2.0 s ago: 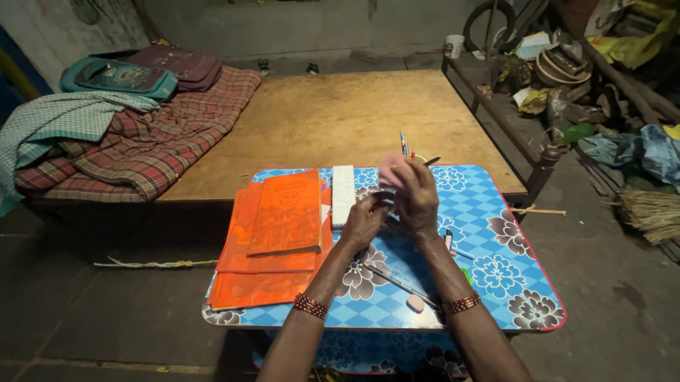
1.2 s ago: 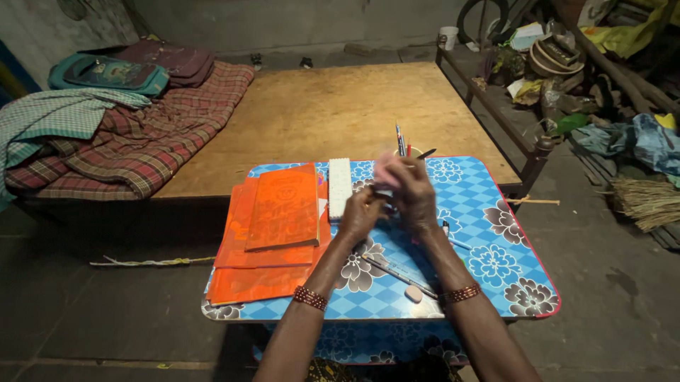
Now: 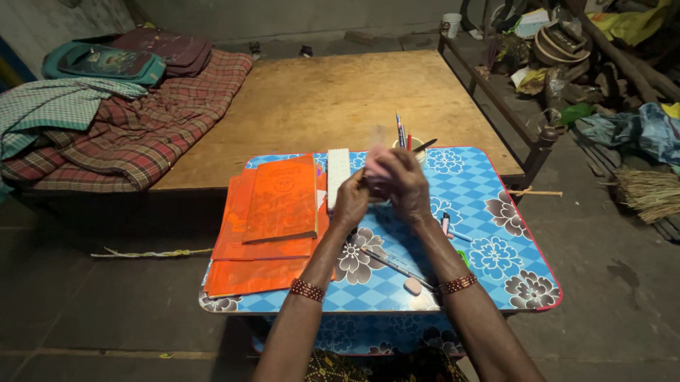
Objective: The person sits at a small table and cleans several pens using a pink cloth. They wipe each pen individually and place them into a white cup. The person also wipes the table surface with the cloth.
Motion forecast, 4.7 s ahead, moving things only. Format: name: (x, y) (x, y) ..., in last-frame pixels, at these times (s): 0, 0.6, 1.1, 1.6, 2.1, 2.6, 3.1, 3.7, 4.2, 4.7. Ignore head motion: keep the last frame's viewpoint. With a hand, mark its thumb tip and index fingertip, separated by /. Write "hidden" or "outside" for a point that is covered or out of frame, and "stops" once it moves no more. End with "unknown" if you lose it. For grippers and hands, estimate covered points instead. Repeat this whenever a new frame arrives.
pink cloth: (377, 164) (392, 154) (368, 175) (380, 172) (391, 160) (375, 140) (386, 150) (395, 144) (384, 149) (362, 168)
clear plastic ruler: (376, 149) (384, 174) (359, 148) (341, 154) (347, 161) (369, 162) (377, 166) (386, 163) (379, 149) (369, 144)
left hand: (369, 185)/(378, 168) (379, 189)/(387, 176) (354, 173)/(366, 159) (343, 168)/(352, 164) (355, 166)/(359, 150) (371, 184)/(378, 167) (377, 183)/(379, 160) (373, 181)/(377, 171) (369, 180)/(372, 164) (357, 179)/(362, 161)
right hand: (384, 180)/(379, 157) (401, 178)/(397, 149) (384, 187)/(369, 168) (375, 195)/(381, 171) (402, 174)/(396, 150) (384, 157)/(379, 133) (393, 164)/(389, 139) (400, 163)/(398, 135) (389, 165)/(387, 138) (373, 180)/(364, 157)

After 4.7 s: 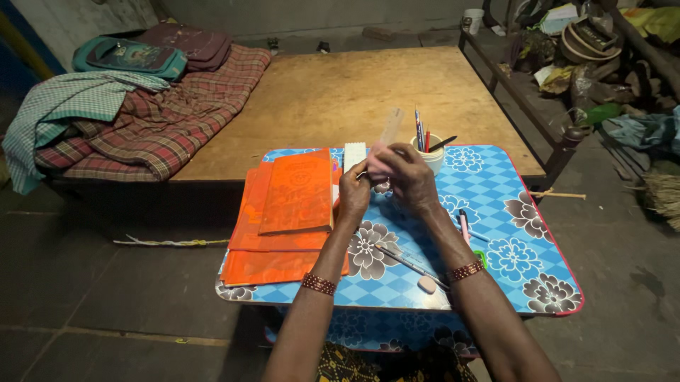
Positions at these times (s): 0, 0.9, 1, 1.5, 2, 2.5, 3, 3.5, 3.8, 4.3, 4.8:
pink cloth: (379, 162) (385, 164) (402, 149) (384, 166) (393, 163) (383, 172) (372, 182) (373, 177) (398, 160) (380, 174) (400, 153)
clear plastic ruler: (387, 138) (393, 141) (394, 156) (392, 142) (391, 144) (376, 144) (361, 149) (341, 154) (347, 156) (348, 155) (387, 168)
left hand: (373, 174)/(378, 156) (374, 177)/(384, 163) (379, 176)/(384, 162) (372, 178)/(381, 164) (387, 179)/(389, 161) (360, 170)/(378, 162) (362, 166)/(369, 159) (343, 159)/(347, 158) (347, 158)/(351, 156) (351, 160)/(352, 154) (381, 173)/(382, 155)
right hand: (390, 175)/(381, 151) (395, 176)/(388, 150) (408, 167)/(404, 143) (399, 176)/(389, 154) (391, 171)/(395, 150) (387, 182)/(383, 161) (380, 197)/(367, 175) (380, 187)/(370, 172) (405, 170)/(399, 153) (387, 186)/(380, 169) (408, 170)/(406, 140)

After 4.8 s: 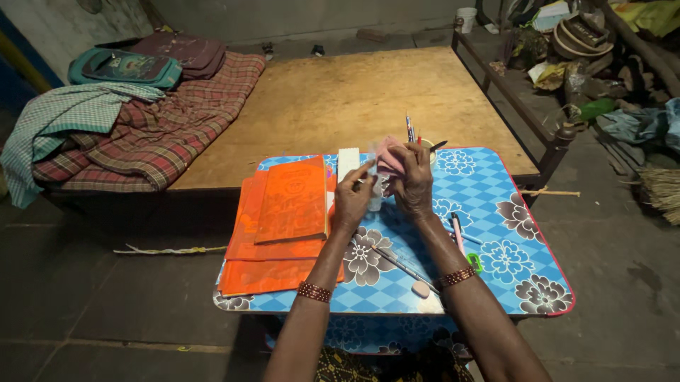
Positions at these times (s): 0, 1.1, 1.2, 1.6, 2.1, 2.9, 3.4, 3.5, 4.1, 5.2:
pink cloth: (390, 158) (369, 185) (369, 186) (379, 184) (381, 196) (375, 195) (433, 150) (432, 159) (423, 177) (404, 169)
clear plastic ruler: (375, 175) (350, 165) (342, 165) (361, 135) (423, 123) (415, 134) stops
dark grey pencil: (406, 270) (406, 270) (406, 270) (406, 270) (406, 270) (406, 270) (406, 270) (408, 272) (402, 248) (389, 171)
left hand: (372, 178)/(373, 160) (346, 165)/(347, 156) (338, 161)/(340, 151) (348, 137)/(348, 132) (411, 121)/(412, 117) (399, 142)/(393, 126) (382, 251)/(386, 246) (379, 249)/(379, 248) (365, 241)/(373, 226) (389, 146)/(391, 135)
right hand: (399, 175)/(395, 146) (376, 191)/(361, 180) (376, 191)/(362, 181) (382, 190)/(374, 177) (378, 196)/(377, 190) (381, 196)/(372, 185) (434, 150)/(433, 132) (432, 161)/(431, 144) (424, 183)/(418, 166) (389, 179)/(401, 151)

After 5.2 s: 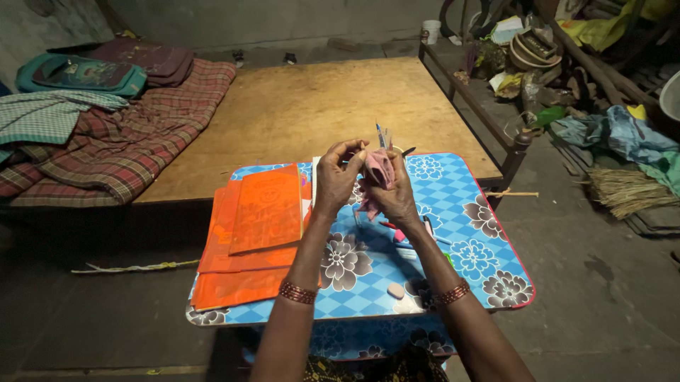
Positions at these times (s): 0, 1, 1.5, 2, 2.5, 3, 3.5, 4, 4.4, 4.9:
pink cloth: (378, 173) (363, 198) (374, 164) (356, 200) (371, 199) (388, 155) (396, 153) (383, 164) (377, 178) (373, 175)
dark grey pencil: (364, 175) (345, 183) (351, 180) (339, 186) (356, 160) (368, 160) (382, 168) (381, 158) (376, 147) (370, 146)
left hand: (363, 151)/(365, 141) (323, 155)/(324, 149) (334, 158)/(340, 154) (335, 158)/(327, 153) (358, 162)/(366, 157) (363, 170)/(372, 169) (374, 183)/(381, 193) (375, 195)/(381, 195) (366, 180)/(380, 179) (364, 180)/(368, 183)
right hand: (364, 183)/(375, 156) (351, 211)/(354, 187) (366, 172)/(369, 153) (347, 215)/(351, 190) (356, 202)/(359, 179) (382, 143)/(388, 139) (395, 136)/(389, 137) (380, 146)/(380, 147) (365, 165)/(365, 163) (362, 164)/(363, 160)

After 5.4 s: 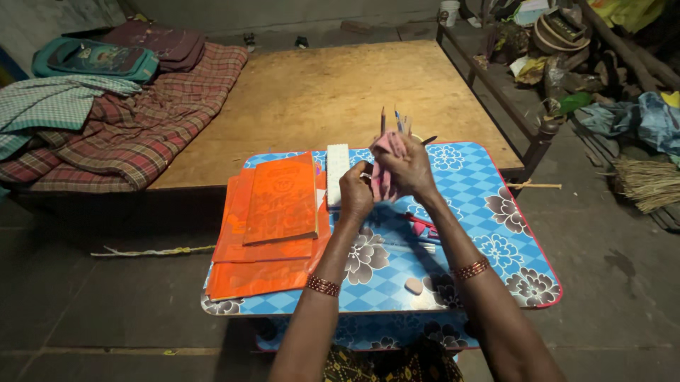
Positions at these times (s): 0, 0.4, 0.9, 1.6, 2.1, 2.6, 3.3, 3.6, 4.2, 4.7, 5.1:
pink cloth: (386, 160) (383, 170) (383, 163) (399, 162) (401, 162) (392, 164) (410, 156) (406, 161) (410, 161) (392, 174) (419, 155)
dark grey pencil: (381, 143) (380, 149) (372, 153) (394, 159) (394, 155) (384, 155) hidden hidden (405, 157) (392, 149) (400, 164)
left hand: (367, 175)/(373, 171) (369, 181)/(373, 173) (368, 177)/(370, 170) (372, 188)/(385, 187) (376, 183)/(386, 181) (373, 180)/(381, 176) (381, 184)/(388, 177) (378, 184)/(387, 179) (383, 188)/(390, 174) (375, 173)/(382, 167) (388, 179)/(388, 170)
right hand: (379, 153)/(378, 150) (374, 163)/(374, 157) (374, 159)/(377, 149) (389, 156)/(396, 143) (391, 156)/(397, 144) (385, 159)/(388, 149) (401, 148)/(405, 142) (394, 153)/(402, 146) (402, 150)/(407, 142) (382, 165)/(386, 157) (414, 141)/(417, 139)

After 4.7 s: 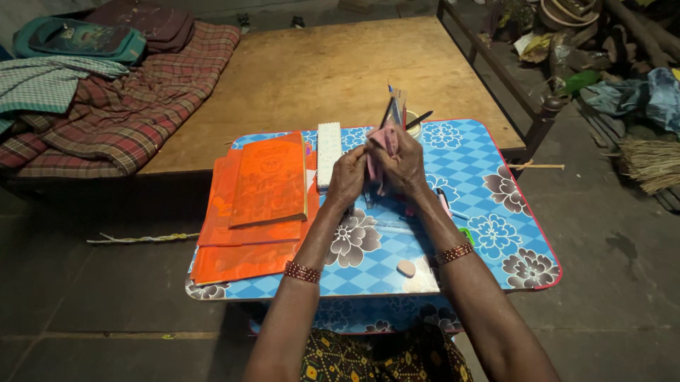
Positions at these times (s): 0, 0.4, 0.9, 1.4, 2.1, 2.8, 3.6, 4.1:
pink cloth: (381, 151) (410, 131) (382, 147) (370, 156) (381, 147) (388, 145) (388, 146) (394, 143)
dark grey pencil: (382, 125) (391, 141) (387, 113) (356, 130) (325, 126) (388, 128) (386, 130) (388, 134)
left hand: (365, 152)/(374, 145) (379, 157)/(379, 148) (366, 152)/(372, 147) (359, 136)/(357, 131) (334, 132)/(344, 131) (369, 153)/(377, 150) (370, 158)/(367, 154) (372, 157)/(379, 152)
right hand: (371, 142)/(376, 133) (405, 116)/(409, 114) (372, 139)/(374, 131) (364, 157)/(367, 141) (374, 136)/(374, 140) (382, 133)/(376, 131) (378, 136)/(377, 135) (385, 129)/(386, 127)

